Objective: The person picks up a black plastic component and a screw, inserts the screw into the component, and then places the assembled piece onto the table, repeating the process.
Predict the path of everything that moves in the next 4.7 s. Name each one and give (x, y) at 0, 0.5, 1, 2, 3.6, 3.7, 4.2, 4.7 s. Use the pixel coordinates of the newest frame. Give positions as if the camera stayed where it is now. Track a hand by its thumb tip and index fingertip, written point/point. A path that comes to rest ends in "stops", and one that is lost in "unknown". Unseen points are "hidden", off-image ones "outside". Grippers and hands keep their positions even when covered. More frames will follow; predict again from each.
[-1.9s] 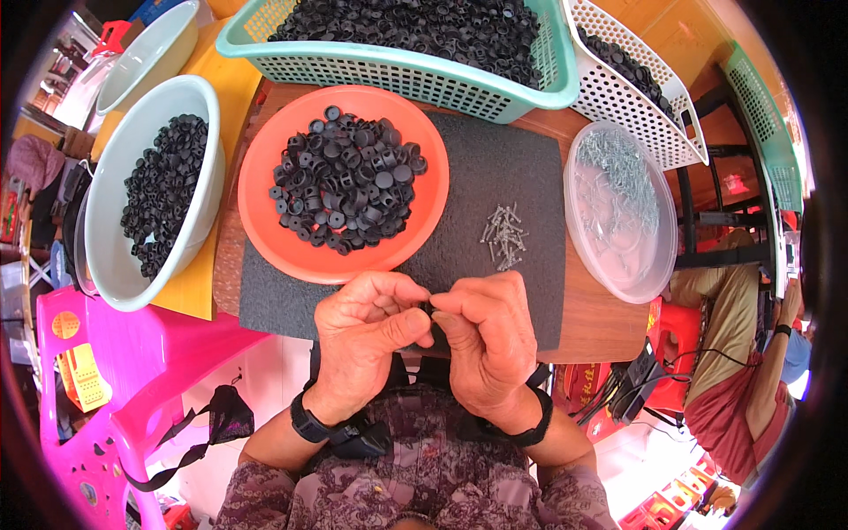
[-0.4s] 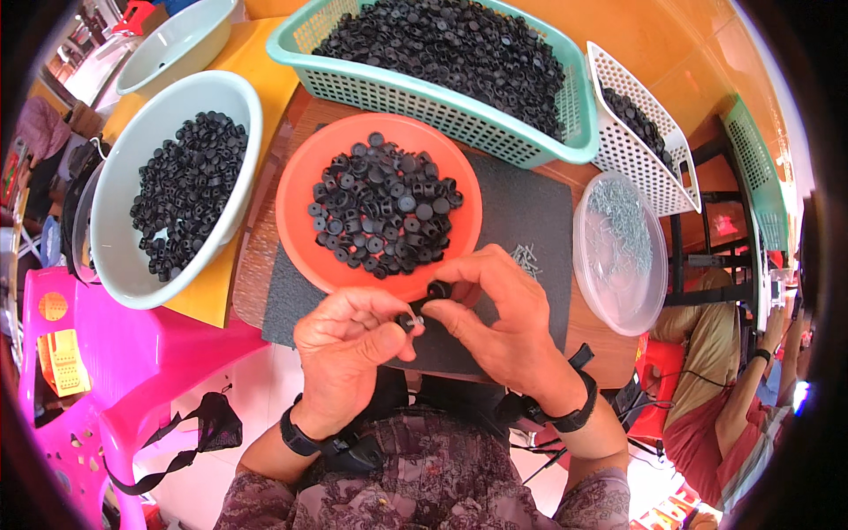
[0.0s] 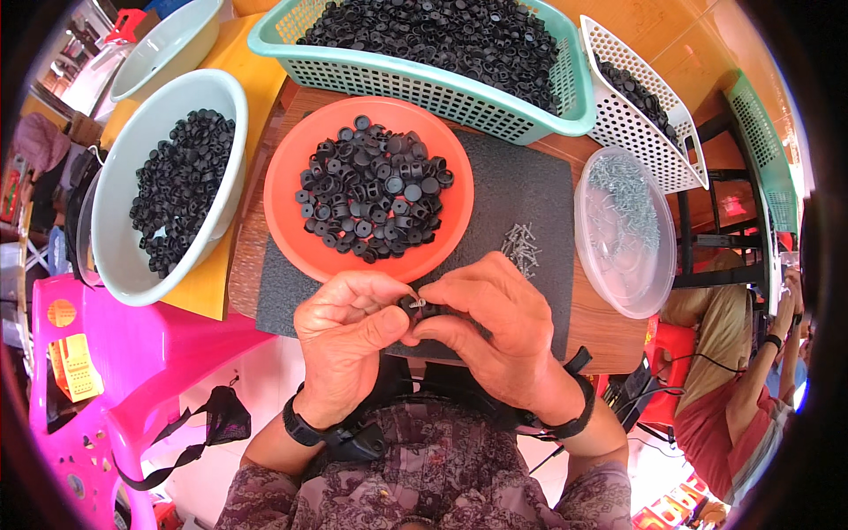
small black plastic plunger: (407, 306) (419, 309) (430, 312) (439, 311) hidden hidden hidden hidden
small metal screw: (419, 303) (433, 310) (444, 310) hidden hidden hidden hidden hidden
round black plastic housing: (431, 310) (447, 307) (450, 309) (453, 309) (456, 319) (459, 317) (457, 319) (454, 323)
left hand: (399, 315)/(395, 286) (414, 320)/(407, 290) (429, 326)/(418, 294) (446, 324)/(428, 299) (466, 340)/(448, 293) (469, 338)/(453, 292) (471, 340)/(459, 289) (471, 347)/(462, 293)
right hand: (426, 328)/(432, 293) (450, 326)/(456, 290) (455, 325)/(458, 285) (459, 322)/(462, 286) (461, 328)/(462, 307) (464, 327)/(465, 306) (458, 327)/(462, 308) (459, 332)/(464, 310)

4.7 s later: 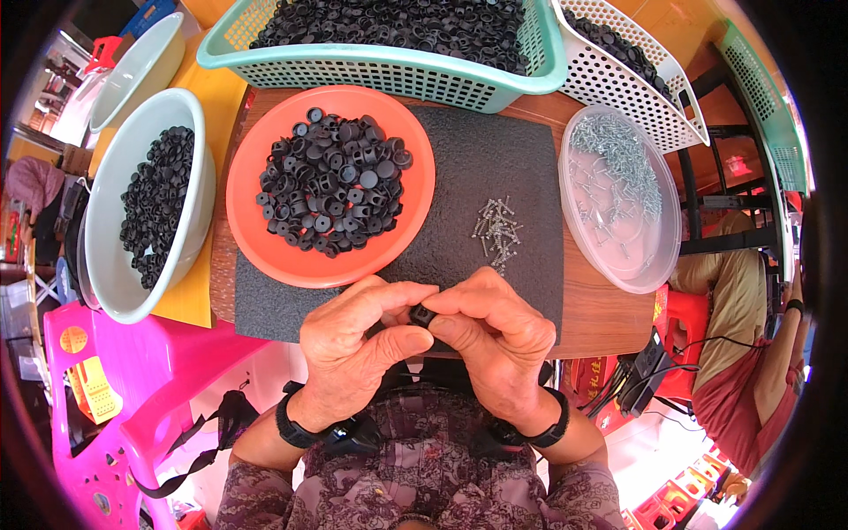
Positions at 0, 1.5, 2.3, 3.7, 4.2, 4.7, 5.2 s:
round black plastic housing: (421, 315) (402, 300) (407, 311) hidden hidden hidden hidden
round black plastic housing: hidden hidden hidden hidden hidden (378, 227) (374, 246)
left hand: (440, 340)/(428, 282) (394, 307)/(408, 292) (412, 322)/(409, 298) (325, 241)/(319, 220) (364, 238)/(344, 223) (371, 240)/(362, 222) (370, 262)/(357, 243)
right hand: (431, 324)/(431, 301) (405, 336)/(423, 286) (413, 338)/(419, 283) (571, 194)/(572, 171) (516, 255)/(518, 238) (393, 233)/(391, 204) (374, 244)/(373, 229)

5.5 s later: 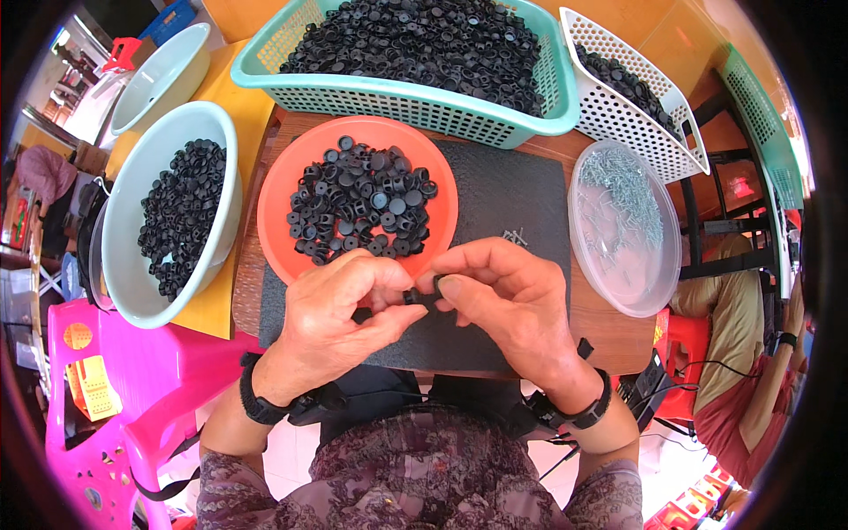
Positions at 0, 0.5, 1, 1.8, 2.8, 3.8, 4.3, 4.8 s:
small black plastic plunger: (412, 297) (433, 333) (441, 329) (451, 323) (450, 334) (436, 347) stops
left hand: (413, 312)/(402, 286) (430, 345)/(430, 319) (438, 323)/(445, 322) (434, 312)/(458, 318) (445, 340)/(451, 313) (424, 343)/(434, 333) stops
right hand: (451, 284)/(441, 271) (468, 320)/(457, 283) (455, 339)/(460, 322) (473, 337)/(468, 314) (461, 339)/(468, 328) (523, 307)/(518, 294) (523, 310)/(521, 295) (501, 316)/(503, 305)

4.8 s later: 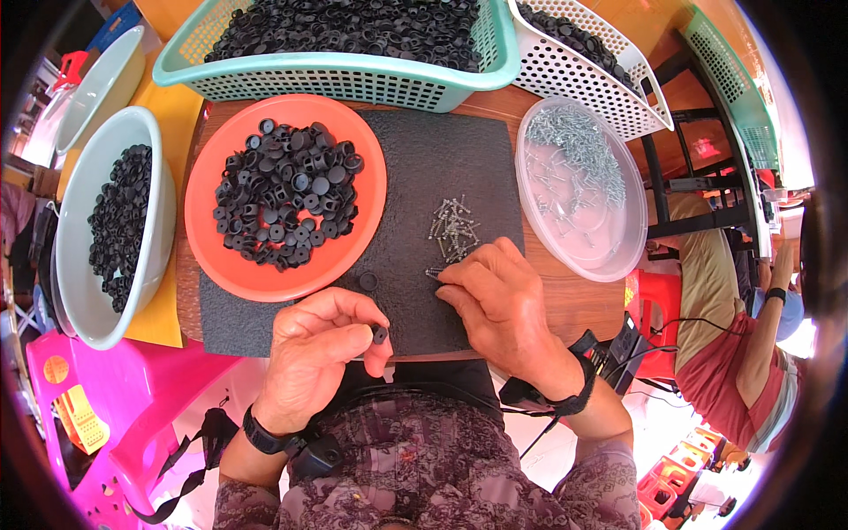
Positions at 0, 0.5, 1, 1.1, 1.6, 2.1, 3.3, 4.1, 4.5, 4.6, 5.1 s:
small black plastic plunger: (379, 334) (381, 323) (380, 320) (379, 320) (375, 322) (372, 321) (320, 323) (341, 315) (352, 314) stops
round black plastic housing: (368, 281) (368, 281) (368, 281) (368, 281) (368, 281) (368, 281) (372, 280) (376, 324) stops
small metal screw: hidden (417, 302) (391, 326) (390, 326) (382, 323) hidden (331, 324) (353, 313) (363, 313) stops
left hand: (361, 330)/(378, 319) (362, 321)/(380, 306) (371, 330)/(375, 302) (371, 331)/(373, 302) (365, 328)/(370, 303) (359, 325)/(366, 301) (307, 328)/(319, 309) (329, 324)/(339, 298) (339, 325)/(349, 297) (341, 323)/(351, 298) (339, 317)/(355, 301)
right hand: (451, 292)/(450, 281) (433, 315)/(444, 312) (410, 331)/(412, 323) (408, 330)/(411, 322) (401, 330)/(403, 322) (390, 335)/(391, 320) (388, 301)/(385, 278) (377, 339)/(371, 307) (384, 337)/(376, 302) (386, 338)/(379, 303) (386, 342)/(387, 308)

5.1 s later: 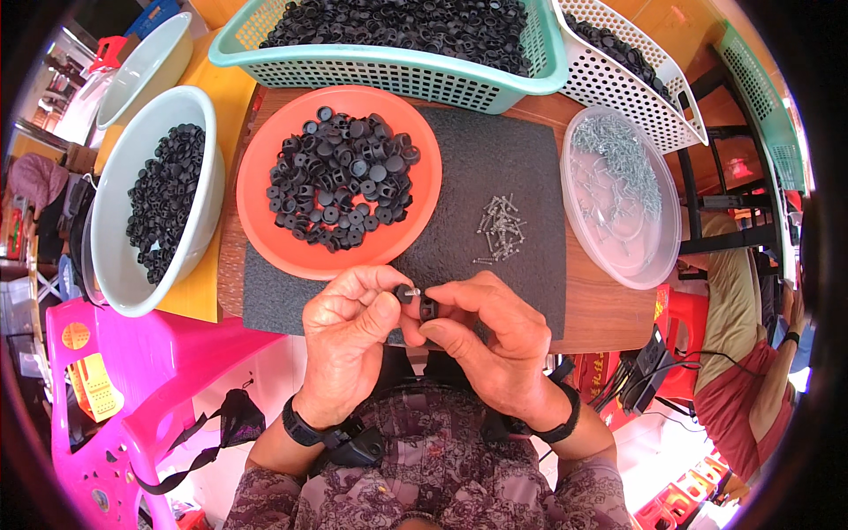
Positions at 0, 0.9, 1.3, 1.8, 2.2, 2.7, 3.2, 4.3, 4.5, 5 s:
small black plastic plunger: (403, 293) (413, 301) (427, 301) (422, 299) (426, 299) hidden hidden hidden hidden hidden
round black plastic housing: (428, 309) (447, 302) (449, 298) (442, 299) (442, 298) (433, 306) stops
small metal screw: (415, 291) (427, 300) (440, 301) (434, 299) hidden hidden hidden hidden hidden hidden
left hand: (388, 298)/(404, 285) (404, 307)/(408, 287) (420, 311)/(418, 288) (424, 312)/(418, 286) (428, 311)/(419, 286) (429, 322)/(413, 289) (433, 324)/(424, 282) (441, 323)/(438, 283) stops
right hand: (429, 328)/(435, 293) (454, 312)/(442, 280) (462, 305)/(445, 274) (452, 310)/(442, 276) (449, 310)/(441, 275) (442, 316)/(434, 283) (445, 319)/(449, 287) (447, 319)/(450, 296) (446, 320)/(449, 298) (441, 315)/(447, 297)

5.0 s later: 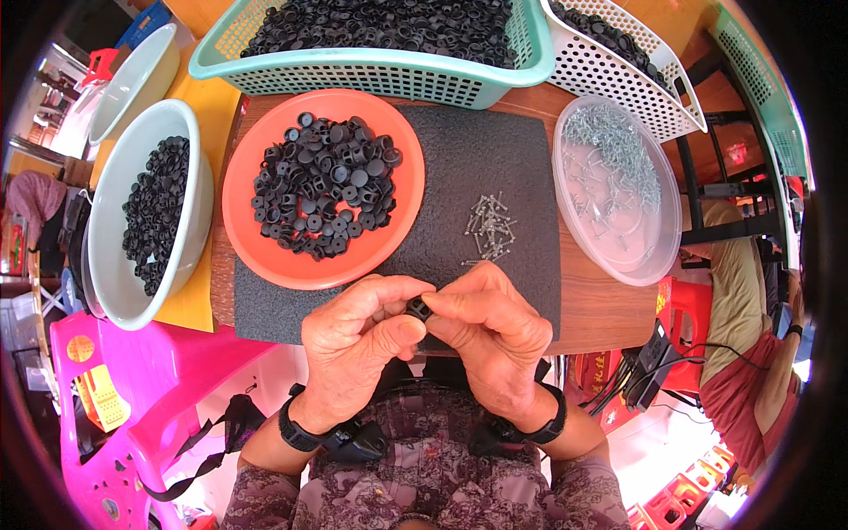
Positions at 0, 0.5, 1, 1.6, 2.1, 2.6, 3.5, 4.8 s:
round black plastic housing: (419, 309) (420, 312) (411, 315) (407, 315) (440, 309) hidden hidden hidden
left hand: (426, 326)/(424, 285) (433, 331)/(422, 291) (420, 335)/(410, 298) (418, 322)/(405, 304) (418, 315)/(442, 305) (288, 250)/(281, 234) (351, 255)/(347, 241) (421, 314)/(413, 281)
right hand: (428, 321)/(431, 304) (435, 328)/(435, 305) (411, 356)/(428, 295) (400, 350)/(418, 296) (437, 320)/(446, 287) (663, 47)/(666, 33) (494, 282)/(481, 268) (457, 300)/(443, 274)

